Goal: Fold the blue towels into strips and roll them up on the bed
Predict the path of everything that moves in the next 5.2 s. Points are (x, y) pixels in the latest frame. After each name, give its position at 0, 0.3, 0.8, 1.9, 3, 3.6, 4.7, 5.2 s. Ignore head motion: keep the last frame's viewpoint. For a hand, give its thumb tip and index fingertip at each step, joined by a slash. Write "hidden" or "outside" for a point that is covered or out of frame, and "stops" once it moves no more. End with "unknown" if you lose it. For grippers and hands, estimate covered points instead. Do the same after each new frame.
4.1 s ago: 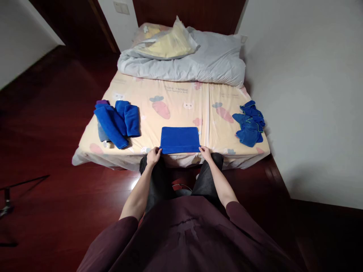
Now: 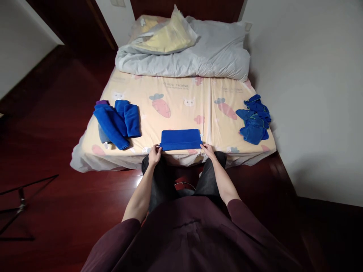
left hand: (161, 148)/(160, 147) (161, 147)/(159, 149) (161, 148)/(159, 150) (169, 154)/(171, 147) (170, 146)/(175, 142) (166, 147)/(165, 145) (164, 142)/(162, 146) (164, 142)/(163, 145)
right hand: (200, 144)/(202, 149) (200, 144)/(202, 149) (200, 144)/(202, 150) (199, 150)/(197, 145) (195, 145)/(189, 140) (195, 145)/(196, 143) unknown

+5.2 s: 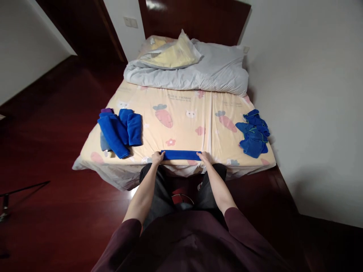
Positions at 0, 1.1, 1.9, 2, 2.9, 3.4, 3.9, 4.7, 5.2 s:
royal blue towel: (181, 155) (181, 154) (176, 142) (172, 140) (141, 137) (144, 137) (142, 136) (144, 135) (146, 131)
left hand: (165, 152)/(163, 155) (175, 151)/(174, 153) (174, 135)/(172, 133) (173, 134)/(171, 132) (140, 131)/(138, 131) (143, 133)/(141, 130) (141, 134)/(140, 130) (141, 134)/(140, 129) (141, 134)/(119, 117)
right hand: (197, 153)/(200, 156) (188, 155)/(187, 149) (181, 152)/(180, 144) (176, 150)/(175, 144) (141, 144)/(143, 137) (145, 144)/(146, 136) (146, 146)/(145, 140) (147, 145)/(146, 140) (146, 148)/(153, 133)

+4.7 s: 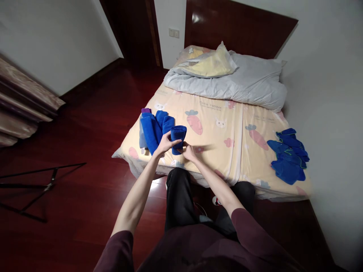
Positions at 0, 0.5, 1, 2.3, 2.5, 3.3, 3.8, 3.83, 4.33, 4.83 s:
long lighter blue towel: (285, 162) (285, 162) (285, 162) (285, 162) (285, 162) (271, 164) (236, 176) (236, 176) (227, 183) (231, 186)
left hand: (182, 141)/(178, 135) (181, 141)/(163, 121) (185, 139)/(180, 128) unknown
right hand: (179, 150)/(179, 145) (177, 153)/(186, 139) (186, 162)/(189, 150) (251, 190)/(250, 184) (261, 182)/(262, 178) (260, 177)/(257, 173) (217, 205)/(214, 200) (218, 205)/(215, 199) (221, 205)/(218, 200) (222, 203)/(219, 204)

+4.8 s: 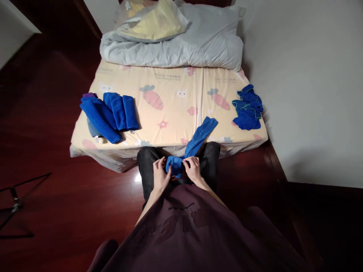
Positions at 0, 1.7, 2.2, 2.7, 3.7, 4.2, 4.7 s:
long lighter blue towel: (193, 146) (92, 179) (98, 175) (148, 143) (189, 128) (185, 100) (185, 120)
right hand: (183, 161)/(182, 162) (180, 185)/(176, 183) (192, 165)/(189, 165) (237, 121)/(233, 120) (250, 104)/(251, 106) (243, 107)/(242, 105) (225, 132)/(223, 131)

